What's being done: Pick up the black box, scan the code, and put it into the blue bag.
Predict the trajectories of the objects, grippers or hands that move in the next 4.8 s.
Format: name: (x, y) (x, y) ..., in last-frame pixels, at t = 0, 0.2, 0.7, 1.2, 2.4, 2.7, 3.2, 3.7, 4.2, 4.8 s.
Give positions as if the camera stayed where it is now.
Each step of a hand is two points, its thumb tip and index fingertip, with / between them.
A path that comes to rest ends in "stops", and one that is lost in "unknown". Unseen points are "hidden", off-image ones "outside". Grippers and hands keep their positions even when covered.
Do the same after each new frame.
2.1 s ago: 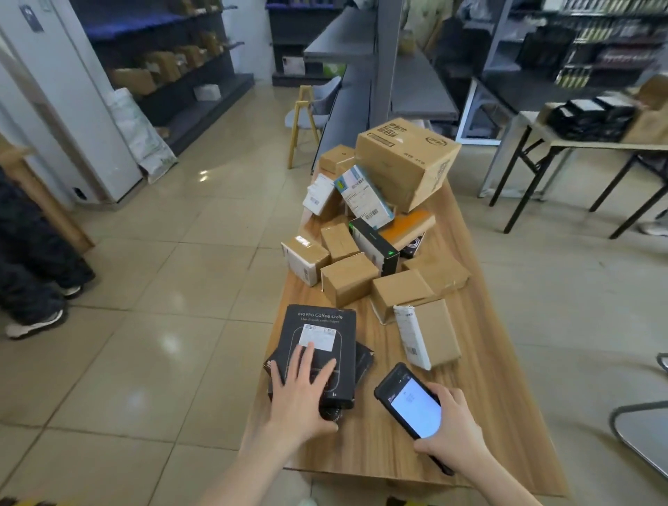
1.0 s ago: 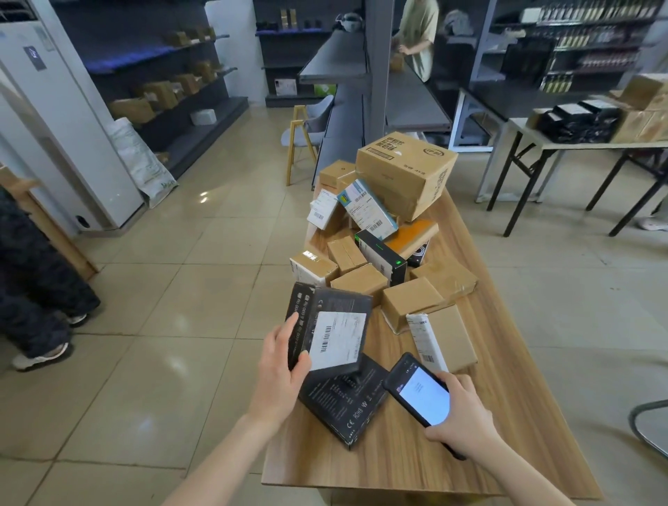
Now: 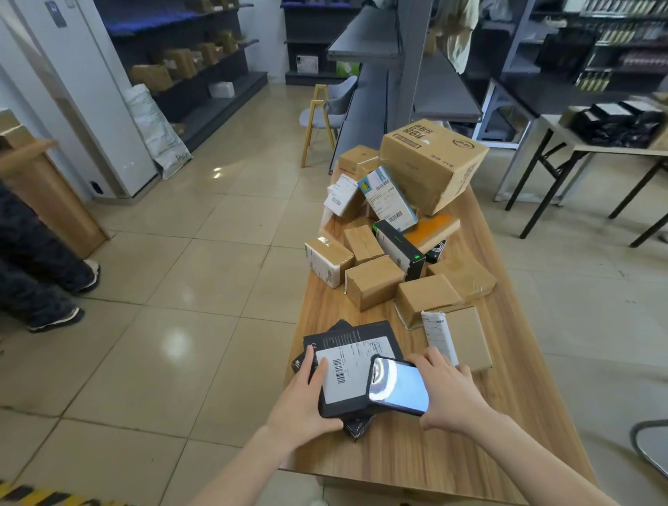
black handheld scanner: (401, 386) (405, 379) (406, 379) (393, 381) (175, 456) outside outside outside outside outside
black coffee scale box: (353, 367) (354, 368) (357, 369) (356, 376) (160, 468) outside outside outside outside outside
left hand: (345, 422)/(324, 351) (344, 423)/(323, 348) (339, 421)/(321, 348) (317, 410)/(314, 352) outside outside outside outside outside outside
right hand: (413, 418)/(405, 353) (422, 407)/(406, 344) (423, 409)/(407, 345) (390, 410)/(403, 362) (182, 495)/(177, 424) outside outside outside outside outside

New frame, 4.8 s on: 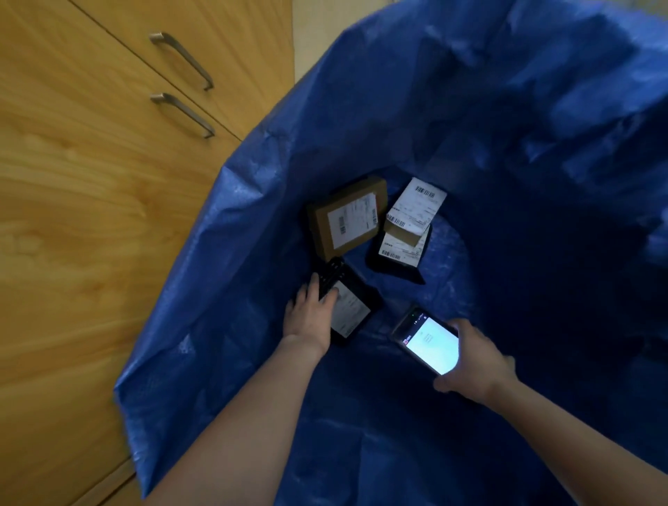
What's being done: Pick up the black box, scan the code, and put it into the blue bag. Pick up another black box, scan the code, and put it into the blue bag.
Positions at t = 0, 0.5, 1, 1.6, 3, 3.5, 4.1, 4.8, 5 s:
black handheld scanner: (432, 344) (497, 379) hidden hidden hidden hidden hidden hidden hidden
black coffee scale box: (344, 303) (360, 329) stops
left hand: (316, 330)/(333, 283) (346, 333)/(370, 269) outside unknown
right hand: (431, 384)/(447, 321) (492, 440)/(526, 338) unknown

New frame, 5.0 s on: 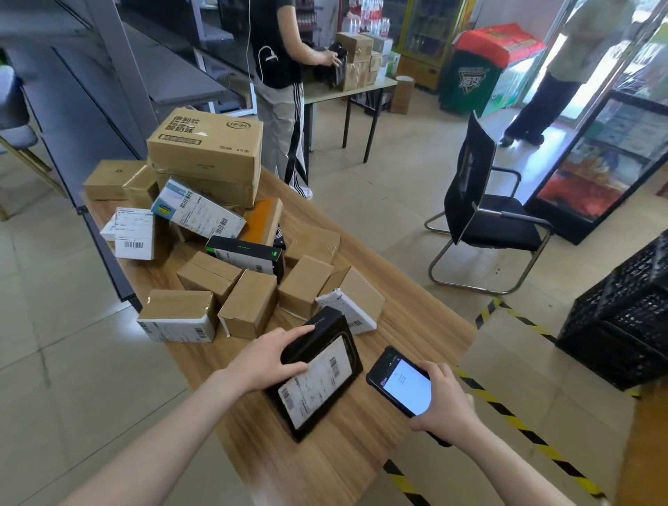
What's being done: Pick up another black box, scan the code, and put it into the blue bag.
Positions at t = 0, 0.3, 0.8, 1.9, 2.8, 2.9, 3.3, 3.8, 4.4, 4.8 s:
black handheld scanner: (405, 386) (400, 390) (397, 395) (365, 399) (308, 408) (297, 414) outside outside hidden hidden
flat black box with white label: (313, 373) (305, 393) (297, 385) (279, 386) (252, 404) (240, 419) outside outside hidden hidden
left hand: (308, 363)/(312, 320) (291, 373)/(297, 336) (285, 444)/(298, 368) (286, 408)/(262, 359) (245, 437)/(219, 391) (232, 457)/(206, 410) outside outside unknown
right hand: (403, 421)/(417, 361) (398, 424)/(411, 362) (399, 429)/(405, 365) (375, 428)/(374, 370) (303, 440)/(317, 391) (295, 449)/(305, 395) outside/(253, 484) outside unknown

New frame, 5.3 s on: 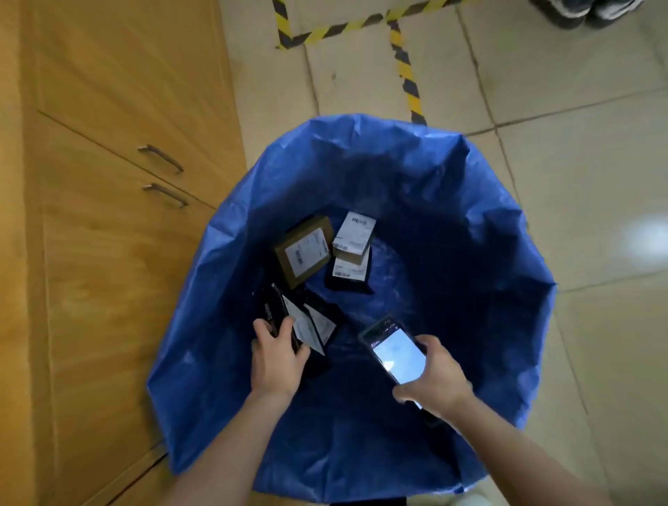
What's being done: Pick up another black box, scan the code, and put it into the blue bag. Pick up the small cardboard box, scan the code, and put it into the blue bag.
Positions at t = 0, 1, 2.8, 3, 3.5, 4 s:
black handheld scanner: (399, 357) (417, 340) hidden hidden hidden hidden
flat black box with white label: (291, 326) (261, 296) stops
left hand: (302, 342)/(291, 319) (316, 321)/(308, 293) unknown
right hand: (393, 392)/(415, 336) (412, 377)/(435, 318) unknown

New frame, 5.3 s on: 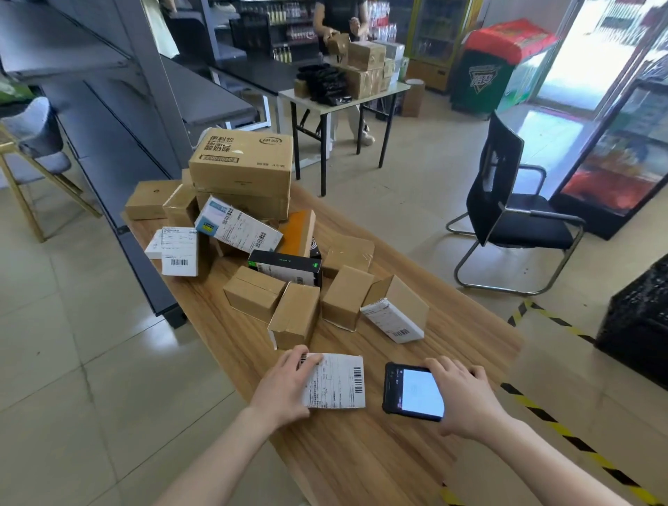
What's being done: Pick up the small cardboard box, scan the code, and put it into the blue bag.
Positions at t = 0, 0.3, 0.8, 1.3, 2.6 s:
black handheld scanner: (417, 392) (414, 388) (382, 391) outside hidden
small taped cardboard box with white label: (332, 381) (329, 378) (306, 387) outside hidden
left hand: (308, 402)/(319, 351) (305, 397)/(320, 347) (292, 424)/(286, 368) outside unknown
right hand: (428, 418)/(420, 355) (428, 413)/(419, 355) (391, 423)/(388, 358) outside unknown

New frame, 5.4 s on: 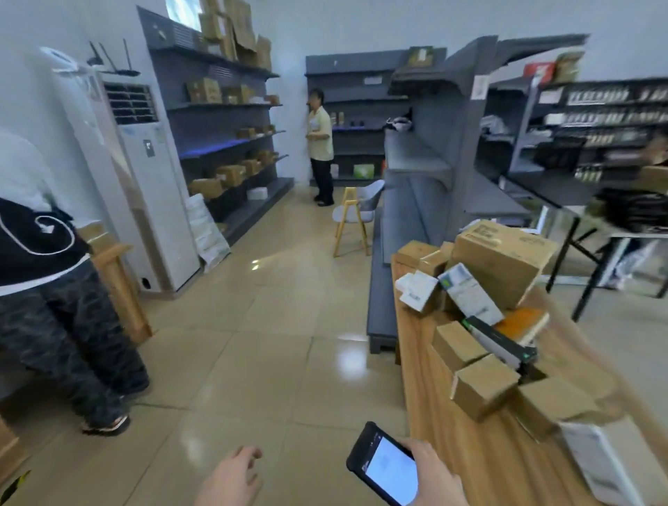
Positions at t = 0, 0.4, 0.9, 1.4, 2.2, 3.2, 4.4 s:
black handheld scanner: hidden (514, 452) (545, 458) (545, 465) (535, 461) (541, 451) outside
small cardboard box with white label: (484, 386) (484, 386) (491, 374) (467, 394) (478, 413) (484, 408) outside

